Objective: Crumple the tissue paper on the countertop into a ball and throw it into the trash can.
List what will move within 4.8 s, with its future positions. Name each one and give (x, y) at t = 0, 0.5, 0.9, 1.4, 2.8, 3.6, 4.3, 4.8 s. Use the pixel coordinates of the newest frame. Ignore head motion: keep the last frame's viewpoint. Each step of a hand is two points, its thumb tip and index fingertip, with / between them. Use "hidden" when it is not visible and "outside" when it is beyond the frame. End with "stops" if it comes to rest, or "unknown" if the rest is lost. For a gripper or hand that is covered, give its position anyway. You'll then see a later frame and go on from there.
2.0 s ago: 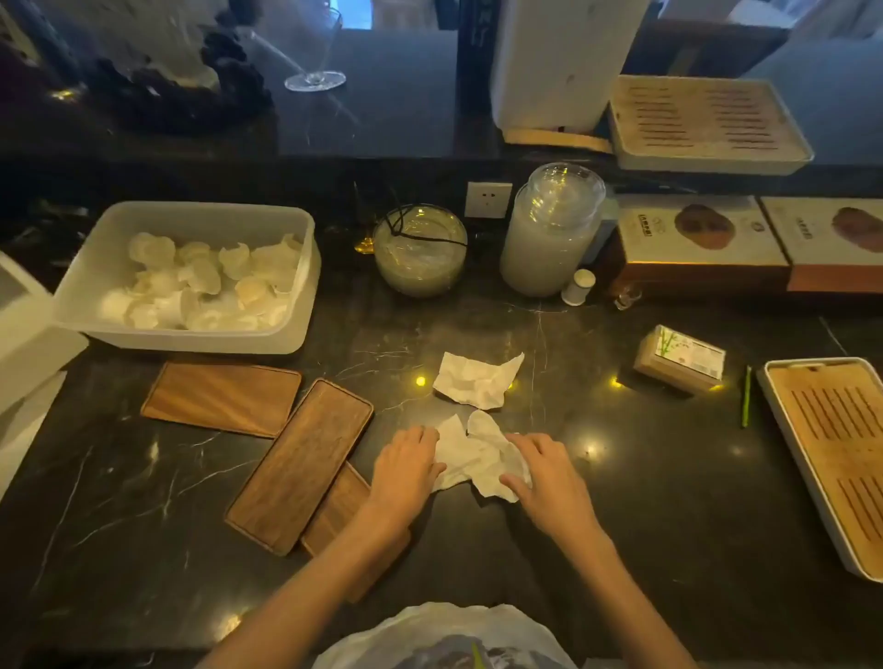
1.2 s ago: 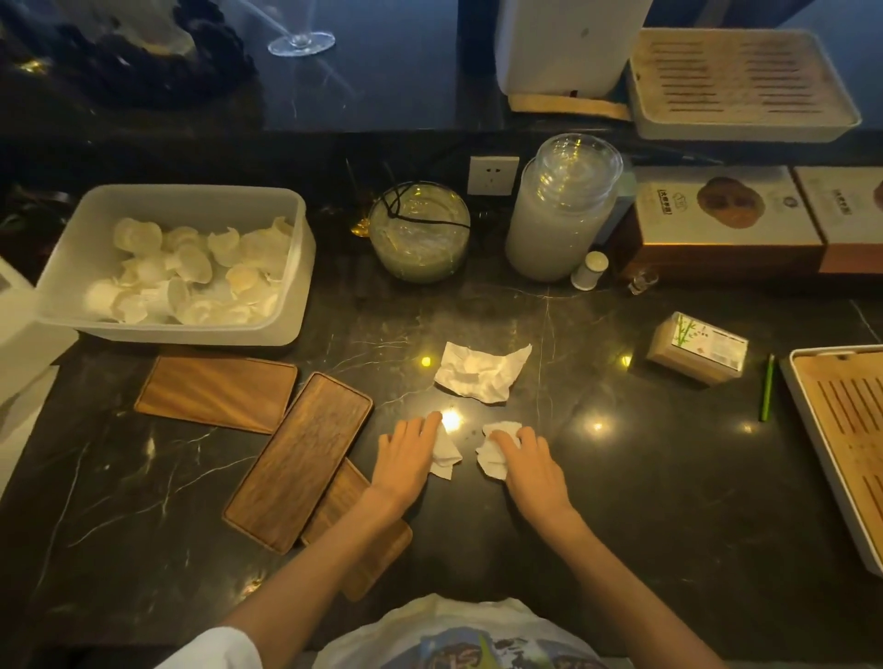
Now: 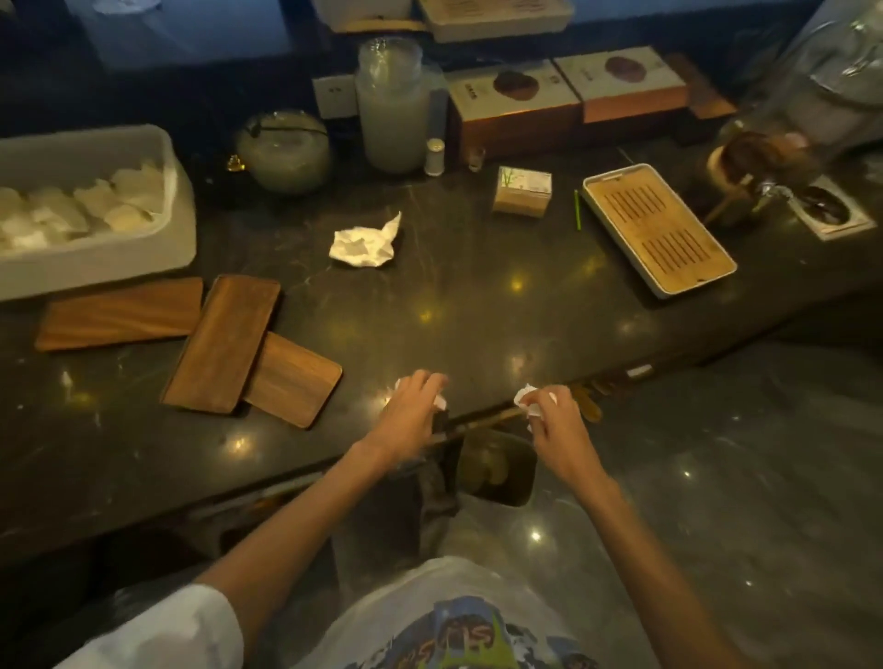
white tissue paper: (435, 400) (500, 465) (512, 465) (486, 461) (475, 460) stops
white tissue paper: (528, 400) (590, 478) (585, 474) (518, 473) (490, 472) stops
white tissue paper: (364, 244) (364, 244) (364, 244) (364, 244) (364, 244) (364, 244) (363, 243) (375, 260)
left hand: (434, 411)/(445, 382) (527, 495)/(527, 474) (548, 474)/(547, 460) (499, 461)/(497, 458) (546, 445)/(530, 433) (346, 349)/(327, 325) (402, 371)/(387, 319) (402, 373)/(389, 322)
right hand: (539, 417)/(523, 404) (619, 516)/(619, 480) (629, 493)/(627, 472) (539, 476)/(538, 461) (658, 433)/(655, 388) (439, 330)/(446, 293) (366, 260)/(362, 231) (385, 252)/(388, 245)

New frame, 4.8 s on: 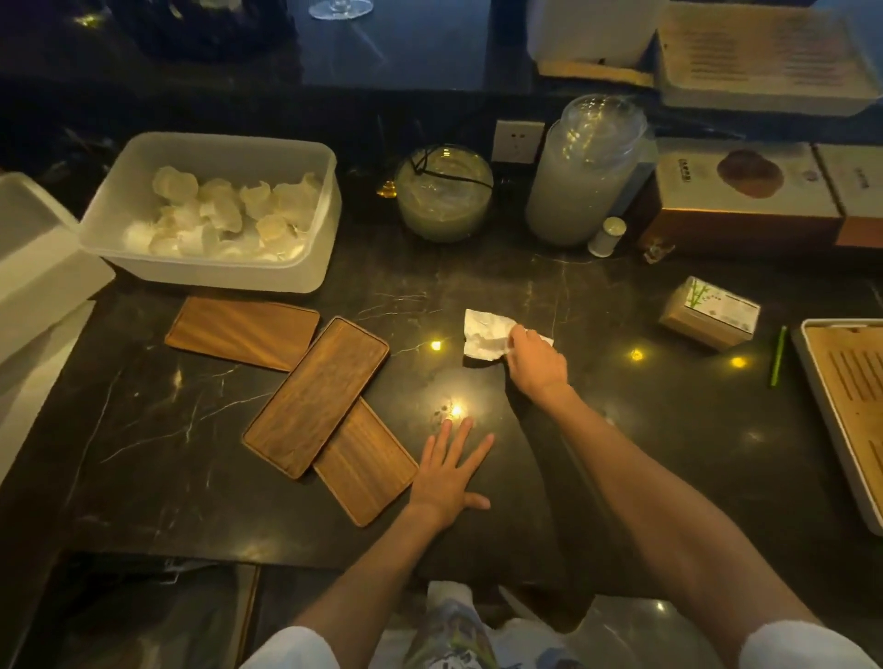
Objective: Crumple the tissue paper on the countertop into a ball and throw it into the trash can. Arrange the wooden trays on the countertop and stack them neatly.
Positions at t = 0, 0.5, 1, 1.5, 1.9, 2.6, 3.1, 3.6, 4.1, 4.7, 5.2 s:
white tissue paper: (494, 335) (581, 475) outside (577, 635) (552, 570) (533, 557) (533, 557) (533, 557) (533, 557) hidden hidden
rectangular wooden tray: (316, 396) (316, 396) (316, 396) (316, 396) (316, 396) (316, 396) (316, 396) (316, 396) (316, 396) (310, 394) (315, 375)
left hand: (485, 500)/(488, 434) (491, 500)/(488, 443) (584, 618)/(606, 560) (628, 606)/(637, 543) (629, 589)/(641, 539) (633, 602)/(643, 546) (487, 616)/(501, 565) (307, 486)/(322, 467) (232, 417)/(234, 390) (269, 400)/(273, 392) (269, 366)/(279, 361)
right hand: (510, 350)/(516, 341) (604, 523)/(597, 494) outside outside (568, 606)/(572, 602) outside/(616, 643) outside/(592, 616) (384, 504)/(417, 446) (354, 428)/(392, 386) (334, 377)/(372, 360) (368, 359)/(406, 343)

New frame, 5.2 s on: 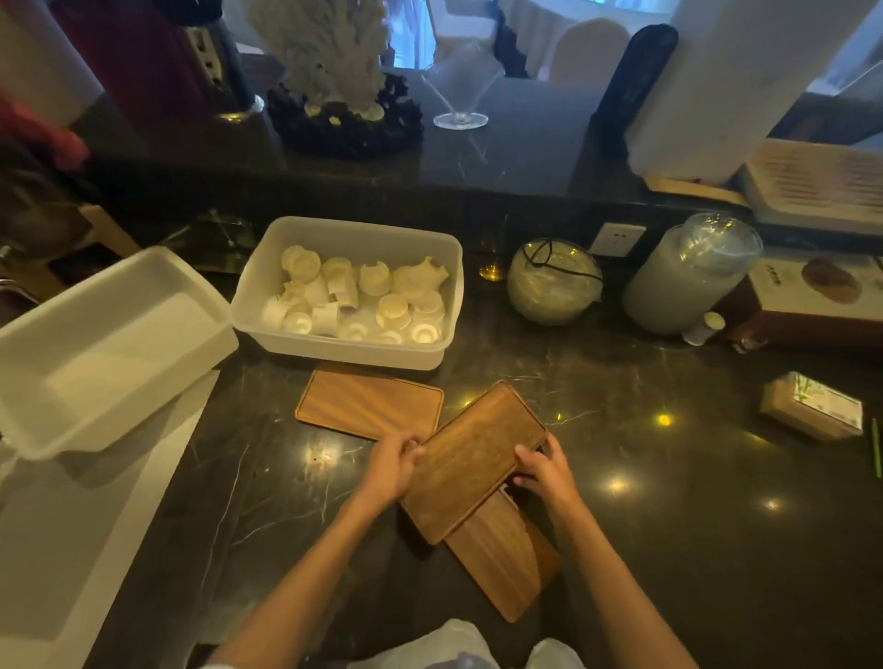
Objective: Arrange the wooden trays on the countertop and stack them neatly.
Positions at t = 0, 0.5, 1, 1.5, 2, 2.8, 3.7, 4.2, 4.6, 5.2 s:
rectangular wooden tray: (472, 462) (584, 430) (604, 437) (624, 435) stops
rectangular wooden tray: (499, 552) (499, 552) (499, 552) (483, 528) (566, 462) (582, 444) (593, 452) stops
rectangular wooden tray: (370, 404) (370, 404) (370, 404) (370, 404) (370, 404) (370, 404) (369, 409) (371, 418) (475, 437) (570, 446)
left hand: (422, 450)/(427, 444) (511, 433)/(502, 424) (520, 433)/(520, 431) (424, 475)/(417, 462) (493, 453)/(485, 443) (518, 439)/(511, 428) (340, 390)/(337, 393) (304, 403)/(301, 399) (407, 428)/(401, 422) (512, 437)/(509, 431)
right hand: (515, 446)/(538, 428) (632, 453)/(626, 441) (640, 463)/(647, 444) (537, 565)/(552, 568) (641, 460)/(642, 447) (649, 443)/(647, 429) (499, 404)/(497, 399) (433, 427)/(438, 416) (556, 441)/(557, 429) (647, 448)/(646, 433)

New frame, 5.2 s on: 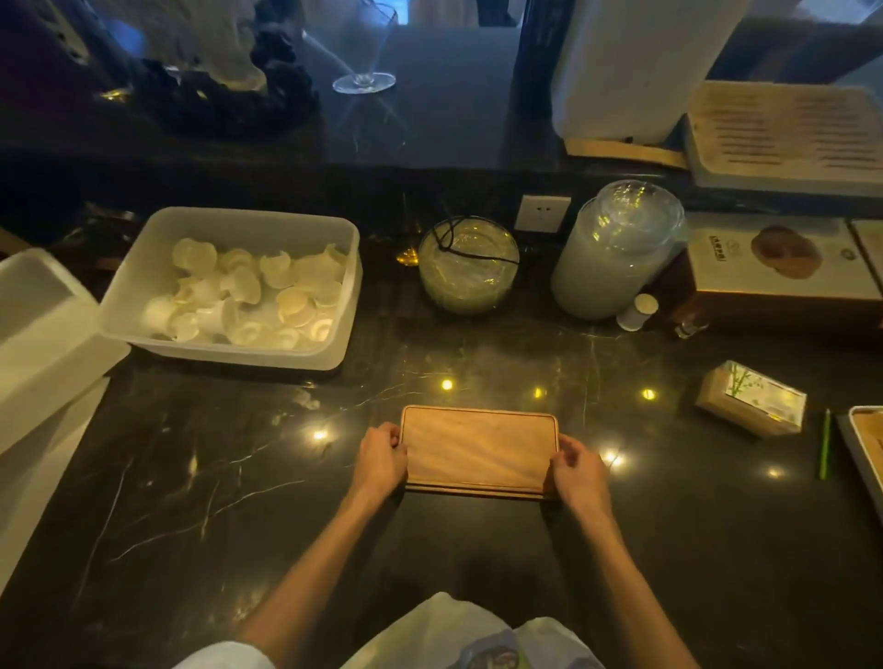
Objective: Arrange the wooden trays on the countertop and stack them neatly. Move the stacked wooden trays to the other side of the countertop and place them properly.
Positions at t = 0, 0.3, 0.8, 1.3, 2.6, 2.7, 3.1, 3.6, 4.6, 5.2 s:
rectangular wooden tray: (479, 494) (477, 490) (474, 483) (471, 477) hidden hidden hidden hidden hidden hidden
rectangular wooden tray: (479, 488) (478, 481) (476, 470) (475, 459) hidden hidden hidden hidden hidden hidden
rectangular wooden tray: (480, 448) (481, 454) (482, 455) (476, 448) (489, 490) (499, 507) (579, 578) outside outside outside
left hand: (406, 444)/(405, 436) (408, 445)/(405, 440) (413, 461)/(402, 437) (398, 471)/(394, 444) (436, 476)/(427, 444) (442, 488)/(433, 457) (529, 548)/(521, 515) outside outside outside
right hand: (555, 452)/(560, 433) (555, 461)/(562, 442) (540, 462)/(560, 450) (543, 492)/(549, 462) (546, 503)/(562, 470) (565, 529)/(574, 494) (698, 650)/(675, 606) outside outside outside

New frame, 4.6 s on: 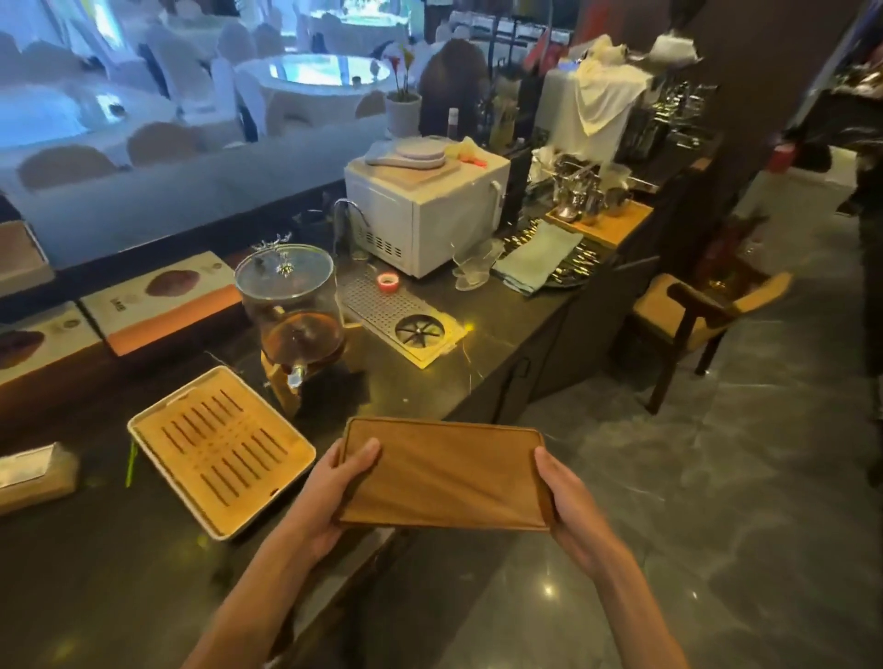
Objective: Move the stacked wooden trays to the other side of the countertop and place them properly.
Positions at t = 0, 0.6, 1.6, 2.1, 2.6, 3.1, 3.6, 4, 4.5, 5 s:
rectangular wooden tray: (444, 473) (475, 296) (281, 158) (261, 236) (269, 264) (267, 266) (264, 250) (262, 259) stops
left hand: (379, 447)/(368, 437) (430, 287)/(414, 302) (252, 155)/(252, 168) (242, 224)/(244, 236) (261, 252)/(252, 265) (262, 260)/(243, 269) (257, 275)/(253, 279) (278, 293)/(274, 285) (271, 300)/(263, 293) (268, 282)/(276, 289)
right hand: (534, 452)/(514, 452) (493, 244)/(492, 269) (297, 128)/(290, 154) (268, 218)/(267, 223) (280, 251)/(281, 257) (275, 253)/(272, 257) (292, 272)/(286, 249) (292, 286)/(285, 251) (294, 289)/(287, 260) (288, 256)/(282, 281)

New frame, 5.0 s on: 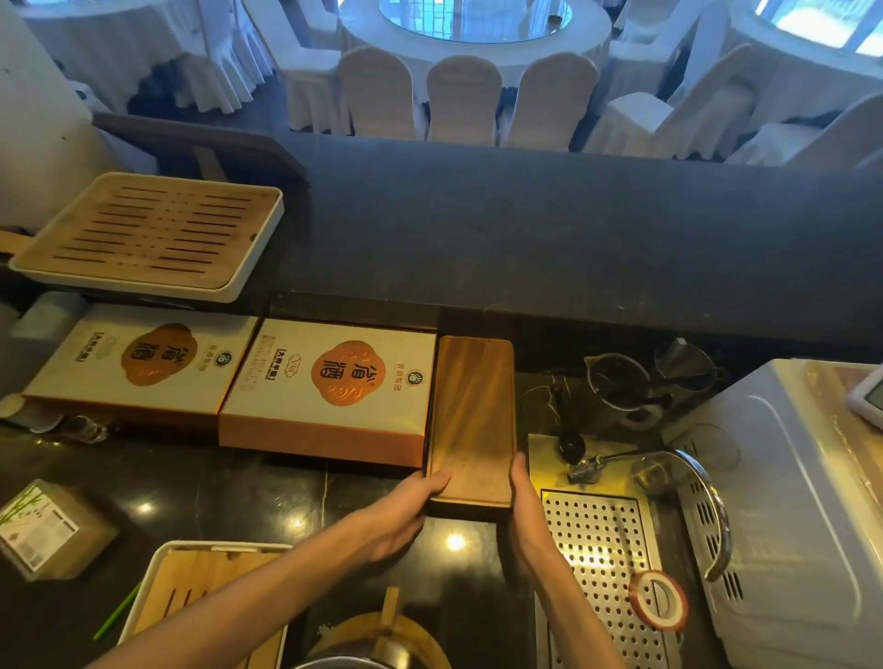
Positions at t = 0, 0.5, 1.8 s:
right hand: (513, 454)/(486, 457) (503, 459)/(496, 451) (547, 476)/(505, 480)

